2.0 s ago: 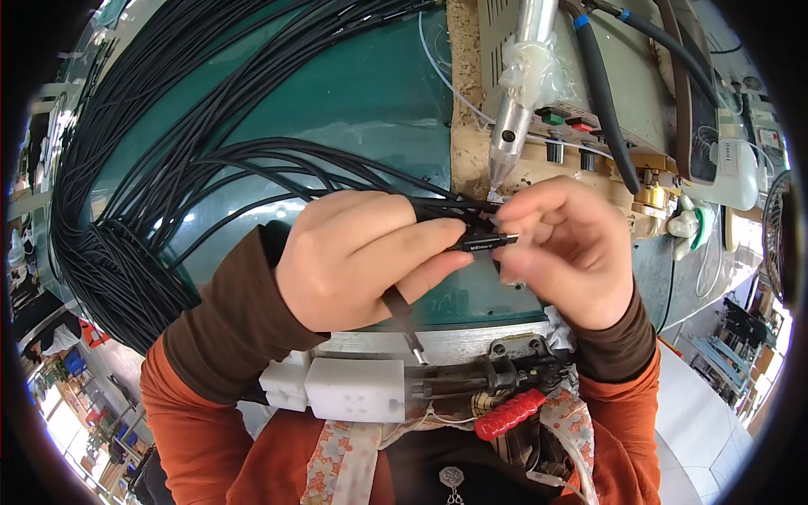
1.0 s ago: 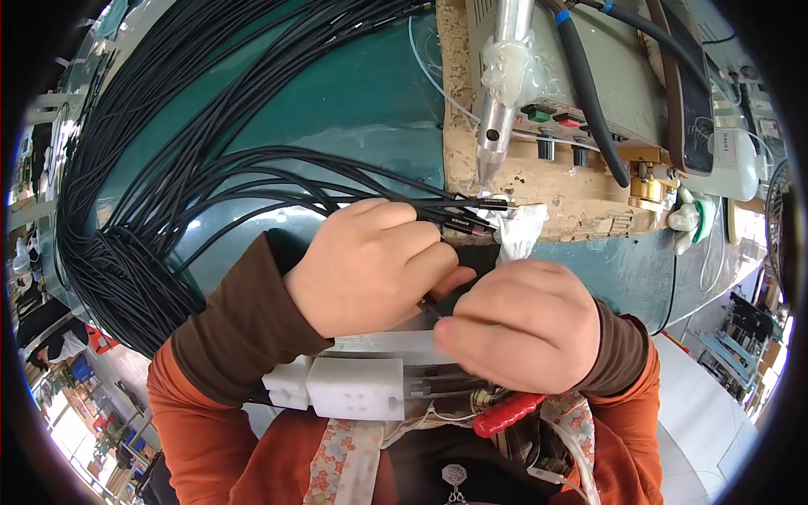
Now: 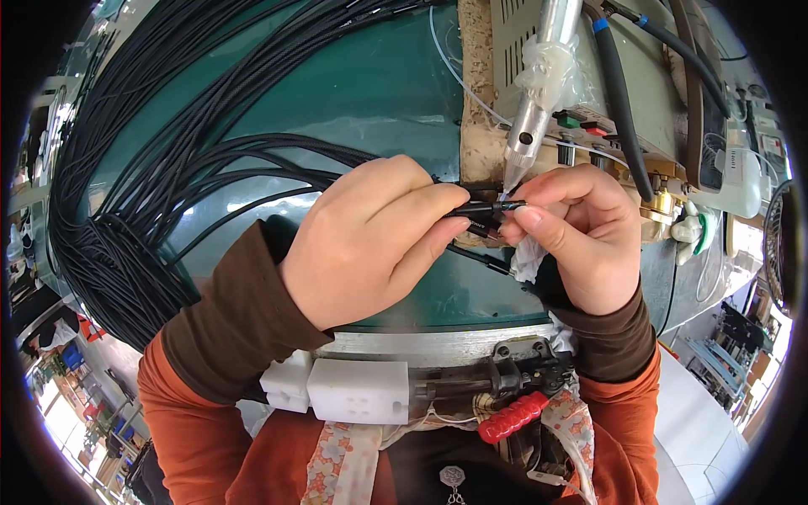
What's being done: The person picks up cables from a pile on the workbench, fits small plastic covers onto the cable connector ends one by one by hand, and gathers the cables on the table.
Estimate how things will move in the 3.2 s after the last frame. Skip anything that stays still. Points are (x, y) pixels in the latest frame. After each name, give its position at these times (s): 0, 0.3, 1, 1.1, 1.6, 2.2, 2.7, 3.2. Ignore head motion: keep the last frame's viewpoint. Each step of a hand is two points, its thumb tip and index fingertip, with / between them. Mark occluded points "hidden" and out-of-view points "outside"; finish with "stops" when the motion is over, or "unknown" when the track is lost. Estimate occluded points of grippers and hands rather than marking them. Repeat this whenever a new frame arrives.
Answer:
black cable with connector: (475, 208) (478, 222) (484, 265) (485, 270) (445, 286) hidden hidden hidden
small bunch of black cables: (280, 159) (280, 159) (280, 159) (280, 159) (269, 187) (279, 405) (320, 405) hidden
left hand: (445, 224)/(454, 200) (445, 238)/(458, 214) (455, 279)/(472, 256) (455, 282)/(475, 259) (372, 246)/(411, 188) (294, 429)/(282, 425) (311, 429)/(318, 417) (303, 437)/(315, 424)
right hand: (518, 216)/(529, 197) (521, 233)/(526, 208) (510, 275)/(514, 267) (505, 281)/(511, 274) (533, 320)/(541, 311) (535, 237)/(539, 234) (529, 223)/(533, 219) (544, 216)/(544, 212)

